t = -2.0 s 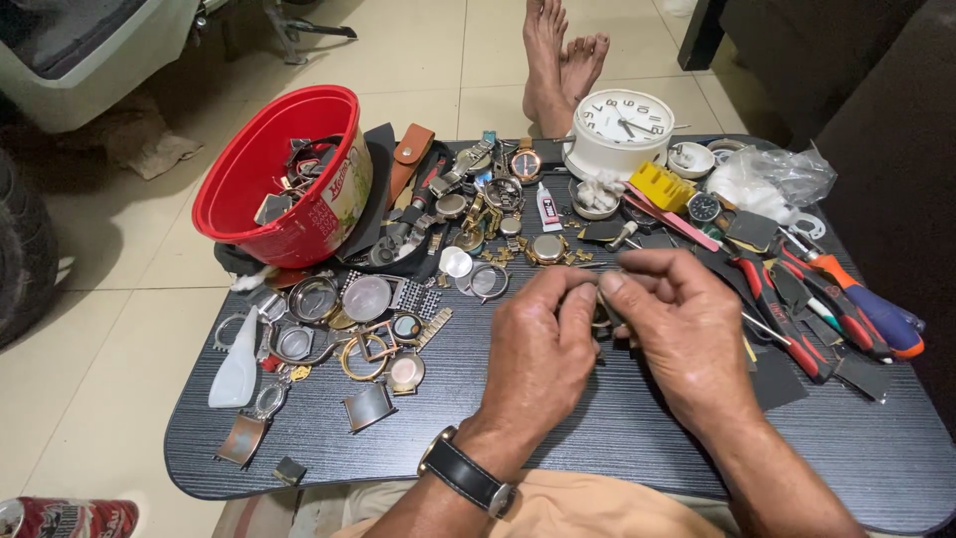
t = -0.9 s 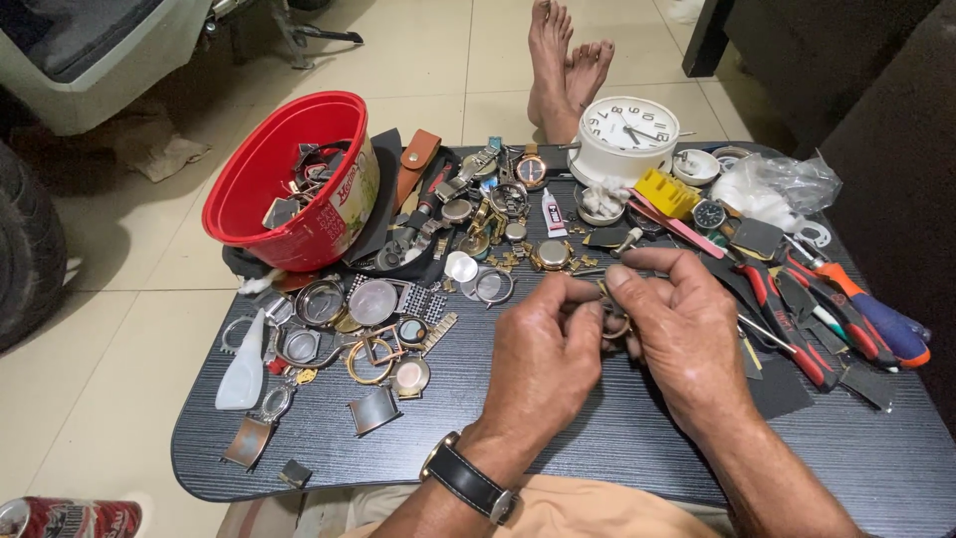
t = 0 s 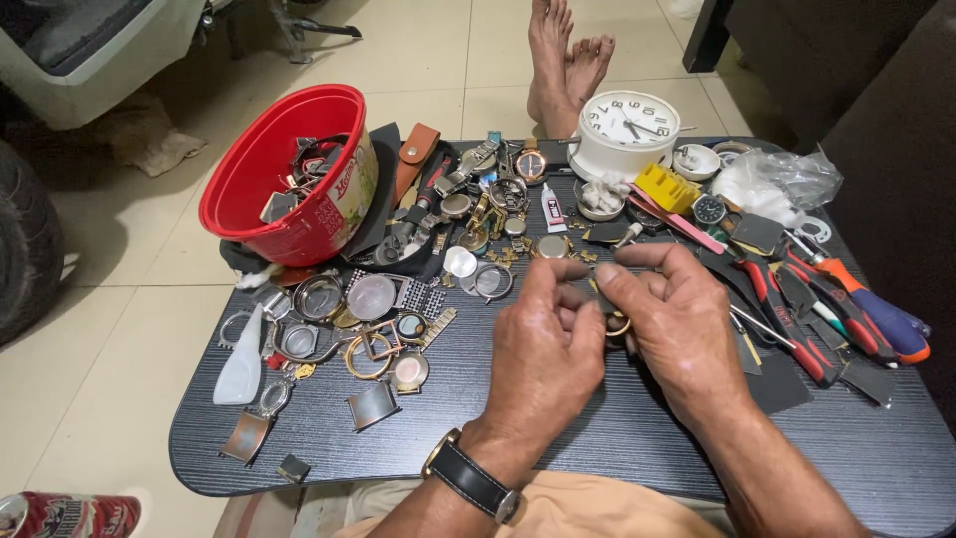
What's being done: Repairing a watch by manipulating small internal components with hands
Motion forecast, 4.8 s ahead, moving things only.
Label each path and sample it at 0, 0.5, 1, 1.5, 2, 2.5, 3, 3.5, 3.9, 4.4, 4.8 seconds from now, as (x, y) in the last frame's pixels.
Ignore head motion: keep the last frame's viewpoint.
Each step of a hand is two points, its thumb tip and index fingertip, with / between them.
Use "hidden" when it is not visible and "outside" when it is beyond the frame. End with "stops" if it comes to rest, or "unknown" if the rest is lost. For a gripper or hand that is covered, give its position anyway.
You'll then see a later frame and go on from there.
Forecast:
gold watch case: (612, 320) (604, 303) (598, 306) (607, 309) (595, 311) (605, 298) (599, 294) (603, 299) (613, 304) (603, 306) (602, 308)
small folded sandpaper piece: (603, 294) (620, 298) (614, 306) (618, 292) (608, 315) (619, 292) (612, 302) (619, 304) (625, 289) (617, 309) (617, 312)
left hand: (589, 313)/(584, 274) (592, 303)/(593, 291) (583, 303)/(572, 266) (588, 304)/(577, 263) (581, 296)/(574, 264) (588, 288)/(579, 258) (582, 286)/(582, 265) (581, 294)/(595, 285) (595, 300)/(604, 292) stops
right hand: (609, 278)/(614, 263) (627, 278)/(630, 254) (617, 286)/(620, 265) (622, 278)/(618, 260) (606, 295)/(609, 267) (619, 272)/(616, 254) (612, 291)/(616, 253) (619, 285)/(624, 260) (629, 269)/(628, 255) (615, 287)/(610, 267) (615, 286)/(613, 263)

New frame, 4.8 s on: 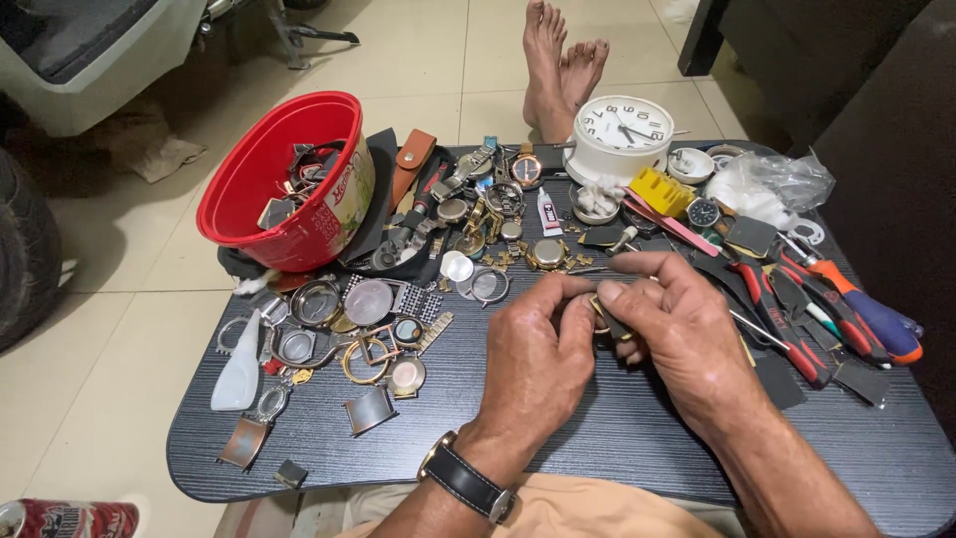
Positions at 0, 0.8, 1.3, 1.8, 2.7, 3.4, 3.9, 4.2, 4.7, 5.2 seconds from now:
gold watch case: (599, 315) (594, 296) (595, 314) (594, 315) (611, 308) (621, 324) (616, 321) (606, 317) (595, 284) (601, 262)
small folded sandpaper piece: (614, 318) (617, 311) (604, 314) (613, 317) (626, 299) (612, 300) (613, 295) (609, 308) (605, 292) (609, 261)
left hand: (585, 308)/(595, 302) (581, 302)/(582, 288) (582, 302)/(588, 298) (577, 304)/(584, 292) (595, 313)/(587, 283) (595, 320)/(594, 278) (598, 311)/(594, 278) (583, 311)/(589, 305) (574, 272)/(594, 267) (572, 246)/(590, 243)
right hand: (612, 293)/(609, 269) (623, 288)/(620, 260) (603, 292)/(602, 288) (614, 295)/(612, 270) (630, 276)/(629, 258) (612, 284)/(609, 268) (615, 284)/(612, 270) (610, 284)/(610, 270) (607, 266)/(620, 244) (615, 235)/(625, 223)

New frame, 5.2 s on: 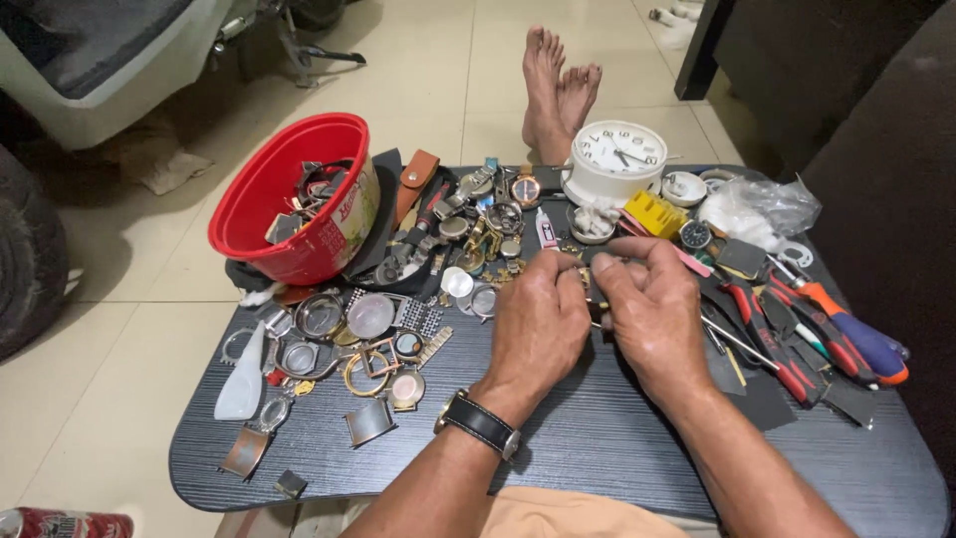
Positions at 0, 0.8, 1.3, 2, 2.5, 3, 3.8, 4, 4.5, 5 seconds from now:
gold watch case: (589, 290) (581, 275) (585, 285) (602, 295) (621, 299) (616, 286) (597, 288) (612, 294) (590, 296) (596, 291)
small folded sandpaper piece: (597, 288) (588, 274) (594, 282) (615, 287) (606, 276) (629, 275) (619, 292) (622, 283) (605, 305) (609, 284)
left hand: (561, 275)/(579, 271) (554, 265)/(571, 266) (565, 272)/(579, 268) (581, 280)/(576, 251) (614, 287)/(603, 269) (600, 283)/(603, 268) (578, 279)/(588, 280) (590, 283)/(601, 286) (565, 280)/(579, 277) (570, 283)/(586, 264)
right hand: (603, 264)/(612, 252) (597, 251)/(602, 242) (586, 255)/(595, 239) (601, 260)/(601, 248) (600, 258)/(603, 252) (623, 250)/(626, 239) (604, 262)/(608, 249) (615, 254)/(616, 246) (592, 272)/(601, 251) (609, 256)/(613, 254)

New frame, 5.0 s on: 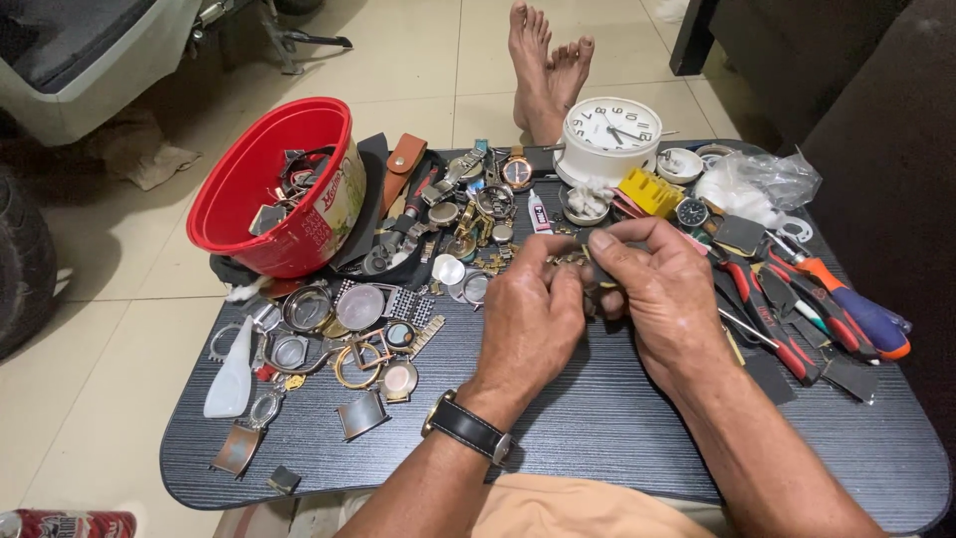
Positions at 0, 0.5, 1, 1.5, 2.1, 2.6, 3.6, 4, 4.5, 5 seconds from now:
small folded sandpaper piece: (600, 267) (592, 283) (589, 284) (607, 265) (594, 267) (599, 266) (595, 260) (591, 268) (588, 284) (599, 269)
left hand: (559, 267)/(575, 247) (550, 268)/(571, 257) (552, 273)/(554, 253) (586, 281)/(584, 260) (570, 263)/(583, 265) (570, 267)/(589, 271) (564, 265)/(580, 266) (555, 265)/(577, 267) (543, 259)/(564, 256) (557, 259)/(574, 268)
right hand: (599, 238)/(604, 236) (581, 258)/(581, 238) (578, 255)/(574, 238) (605, 236)/(605, 227) (594, 239)/(598, 231) (602, 247)/(605, 230) (597, 245)/(603, 229) (594, 249)/(601, 231) (581, 259)/(591, 233) (600, 245)/(607, 229)

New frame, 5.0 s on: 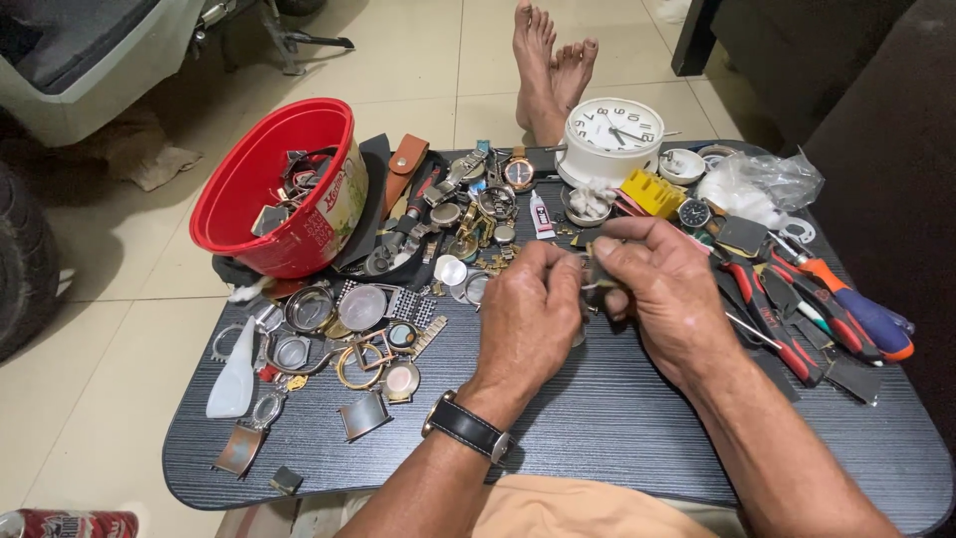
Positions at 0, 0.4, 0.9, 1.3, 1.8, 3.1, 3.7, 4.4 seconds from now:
gold watch case: (586, 278) (592, 279) (588, 274) (606, 283) (576, 271) (597, 282) (583, 275) (594, 282)
left hand: (558, 259)/(574, 269) (561, 268)/(578, 266) (561, 262)/(578, 264) (583, 273)/(593, 276) (552, 260)/(567, 257) (568, 270)/(583, 273) (560, 265)/(574, 260) (574, 269)/(570, 257)

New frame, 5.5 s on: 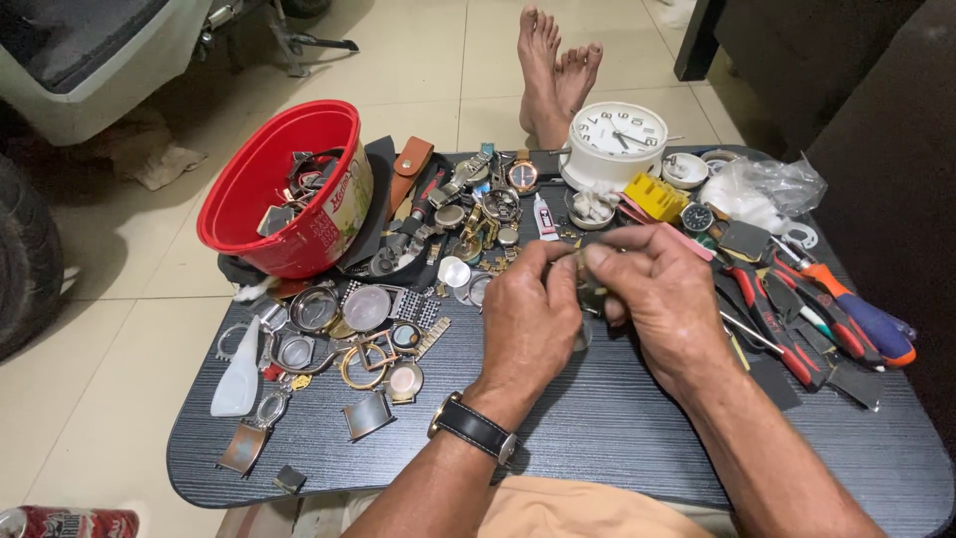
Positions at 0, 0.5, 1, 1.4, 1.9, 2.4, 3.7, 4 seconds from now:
left hand: (558, 263)/(572, 256) (565, 266)/(578, 260) (569, 270)/(564, 241) (562, 267)/(579, 258) (562, 267)/(571, 267) (566, 267)/(583, 267) stops

